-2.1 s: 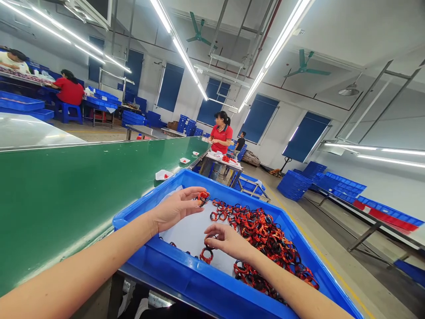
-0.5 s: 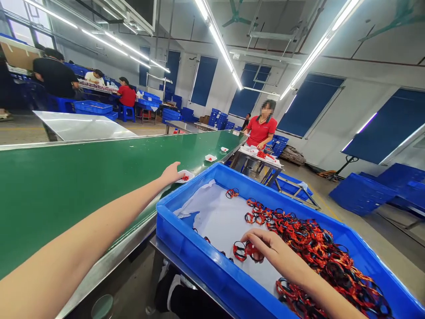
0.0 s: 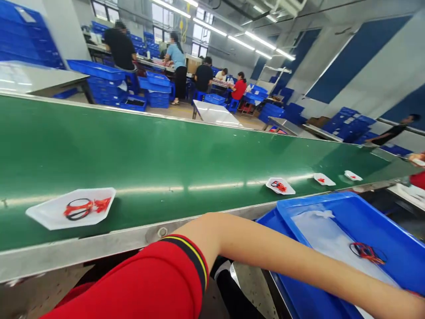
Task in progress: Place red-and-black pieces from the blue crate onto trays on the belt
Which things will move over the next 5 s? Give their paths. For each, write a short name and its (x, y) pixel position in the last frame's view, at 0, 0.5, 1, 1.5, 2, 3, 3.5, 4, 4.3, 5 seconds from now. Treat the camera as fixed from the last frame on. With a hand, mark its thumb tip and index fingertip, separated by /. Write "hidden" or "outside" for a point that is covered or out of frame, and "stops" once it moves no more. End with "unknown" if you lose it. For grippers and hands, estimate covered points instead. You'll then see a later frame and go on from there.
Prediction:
red-and-black ring piece: outside outside hidden hidden hidden hidden hidden (361, 182) (294, 193) (294, 193)

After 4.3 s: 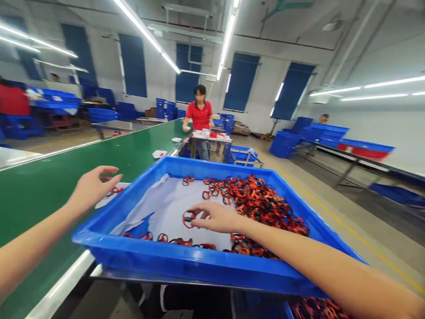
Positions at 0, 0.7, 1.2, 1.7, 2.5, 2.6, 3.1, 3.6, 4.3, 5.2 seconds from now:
red-and-black ring piece: (189, 218) (188, 205) (186, 196) (178, 192) (161, 192) (155, 190) (149, 183) (134, 190) (119, 193) outside
right hand: (193, 223)/(187, 215) (252, 172)/(262, 172) (212, 203)/(210, 197) (215, 196)/(204, 193) (210, 203)/(202, 205) (210, 204)/(201, 205) (211, 208)/(200, 210) (210, 210)/(199, 213) (209, 212)/(199, 215) (204, 210)/(196, 208)

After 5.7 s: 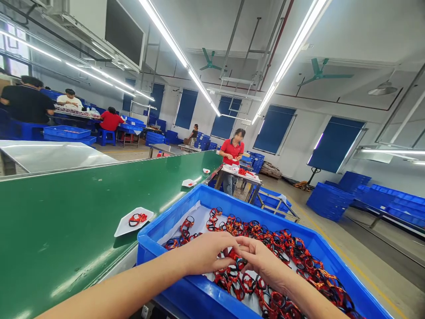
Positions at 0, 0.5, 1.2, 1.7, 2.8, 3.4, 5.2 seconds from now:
red-and-black ring piece: (232, 254) (217, 232) (221, 234) (219, 226) (209, 217) (207, 216) (215, 201)
left hand: (233, 264)/(240, 258) (232, 239)/(226, 241) (228, 219)/(224, 236) (222, 217)/(221, 226) (210, 209)/(211, 215) (210, 206)/(206, 209) (217, 196)/(219, 206)
right hand: (235, 248)/(227, 244) (237, 288)/(230, 275) (237, 275)/(233, 272) (236, 269)/(231, 268) (236, 270)/(230, 269) (235, 270)/(230, 270) (236, 282)/(231, 279)

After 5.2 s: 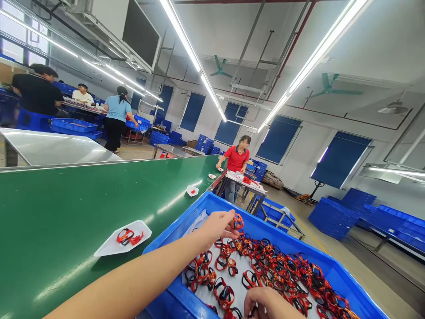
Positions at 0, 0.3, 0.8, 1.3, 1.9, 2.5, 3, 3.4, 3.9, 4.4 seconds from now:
red-and-black ring piece: (237, 222) (234, 216) (234, 218) (230, 218) (236, 214) (245, 224) (211, 206) (172, 215) (195, 234) (195, 234)
red-and-black ring piece: hidden hidden hidden hidden (261, 313) (261, 313) (261, 313) (262, 306) (260, 278) (249, 265)
left hand: (236, 212)/(238, 225) (226, 209)/(232, 215) (225, 209)/(228, 218) (223, 205)/(231, 216) (238, 218)/(231, 203) (239, 231)/(239, 207) (215, 210)/(210, 204) (176, 208)/(174, 203) (256, 290)/(267, 273) (259, 281)/(257, 266)
right hand: outside/(248, 317) (255, 313)/(249, 307) (255, 315)/(249, 309) (254, 314)/(251, 313) (253, 314)/(251, 315) (256, 313)/(253, 312) (258, 310)/(255, 312) (258, 306)/(254, 307) (269, 274)/(255, 256) (264, 277)/(252, 261)

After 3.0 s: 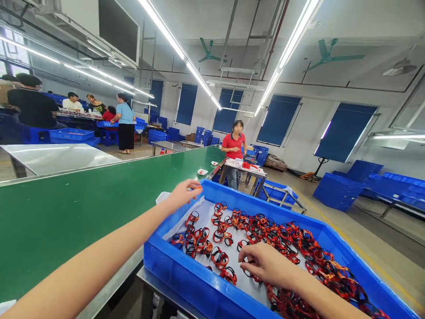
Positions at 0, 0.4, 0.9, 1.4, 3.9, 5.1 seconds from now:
red-and-black ring piece: (195, 185) (166, 200) (177, 207) (177, 207) (177, 207) hidden
red-and-black ring piece: (250, 265) (247, 261) (244, 239) (236, 231) (189, 179) (168, 193)
left hand: (203, 191)/(200, 186) (170, 194)/(169, 190) (238, 247)/(248, 234) (241, 241)/(241, 231) (195, 181)/(202, 184) (169, 190)/(168, 189)
right hand: (243, 264)/(242, 266) (242, 260)/(240, 262) (250, 235)/(240, 224) (246, 238)/(238, 228) (246, 257)/(236, 252) (250, 257)/(236, 256)

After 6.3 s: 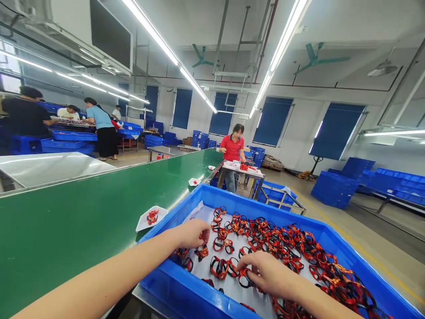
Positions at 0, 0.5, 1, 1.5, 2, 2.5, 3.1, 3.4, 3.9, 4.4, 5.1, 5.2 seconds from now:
red-and-black ring piece: (203, 236) (210, 214) (207, 213) (207, 214) (207, 213) (200, 198) (203, 202) (185, 185) (163, 213) stops
red-and-black ring piece: hidden hidden hidden hidden hidden hidden hidden hidden (200, 240) (206, 228) (215, 210) (214, 209)
left hand: (200, 245)/(207, 245) (211, 215)/(211, 209) (211, 211)/(208, 206) (210, 212)/(202, 209) (209, 209)/(205, 205) (203, 204)/(203, 198) (207, 207)/(208, 200) (187, 189)/(187, 183) (163, 211)/(164, 203) (208, 247)/(216, 239) (216, 215)/(216, 208) (216, 214)/(214, 209)

